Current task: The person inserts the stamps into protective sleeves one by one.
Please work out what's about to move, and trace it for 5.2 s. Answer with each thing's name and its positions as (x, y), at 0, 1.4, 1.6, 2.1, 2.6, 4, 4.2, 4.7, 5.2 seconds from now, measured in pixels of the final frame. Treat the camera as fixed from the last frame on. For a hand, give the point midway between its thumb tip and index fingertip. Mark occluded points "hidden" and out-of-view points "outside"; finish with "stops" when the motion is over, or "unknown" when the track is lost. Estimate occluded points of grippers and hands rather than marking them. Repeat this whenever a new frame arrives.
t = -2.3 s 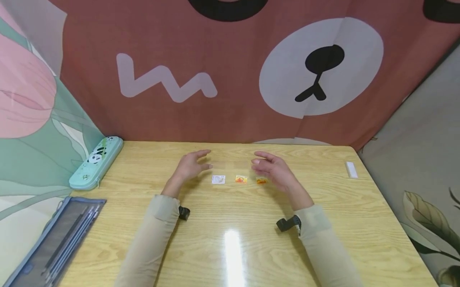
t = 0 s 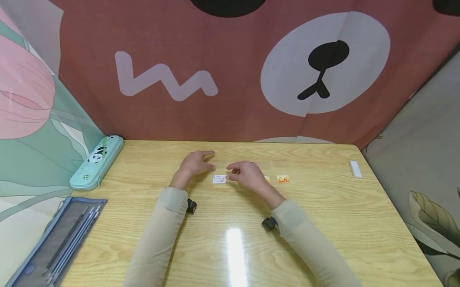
white and purple stamp: (219, 179) (219, 179) (219, 179) (214, 179) (214, 185) (247, 157) (253, 153) (261, 154) (270, 156)
clear plastic stamp sleeve: (220, 166) (220, 166) (220, 165) (218, 165) (218, 163) (226, 156) (226, 155) (235, 154) (236, 154)
left hand: (217, 159) (217, 162) (217, 163) (217, 164) (215, 165) (224, 160) (228, 158) (235, 157) (236, 155)
right hand: (228, 172) (225, 178) (225, 178) (222, 180) (221, 177) (249, 155) (256, 152) (270, 147) (272, 149)

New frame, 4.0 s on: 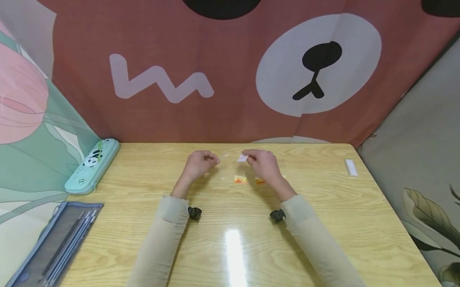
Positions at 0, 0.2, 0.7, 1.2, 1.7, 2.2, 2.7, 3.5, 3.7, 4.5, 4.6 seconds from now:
white and purple stamp: (244, 158) (249, 154) (258, 155) (266, 156) (270, 155) (268, 154) (266, 157) (262, 156) stops
clear plastic stamp sleeve: (223, 157) (223, 156) (231, 155) (233, 155) (235, 156) stops
left hand: (221, 161) (224, 159) (231, 157) (233, 156) (233, 158) (234, 157) (234, 156) stops
right hand: (245, 156) (253, 153) (266, 147) (269, 149) (274, 150) (274, 152) (272, 153) (268, 156) stops

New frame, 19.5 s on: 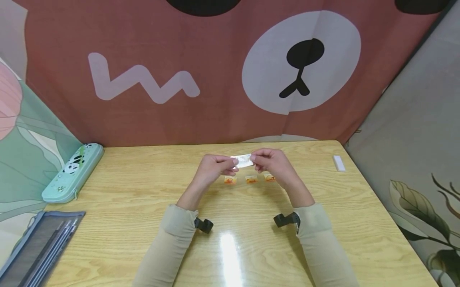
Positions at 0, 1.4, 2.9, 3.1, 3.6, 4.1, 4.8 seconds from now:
right hand: (252, 157) (251, 159) (247, 162) (247, 163) (246, 163) (246, 164) (250, 160)

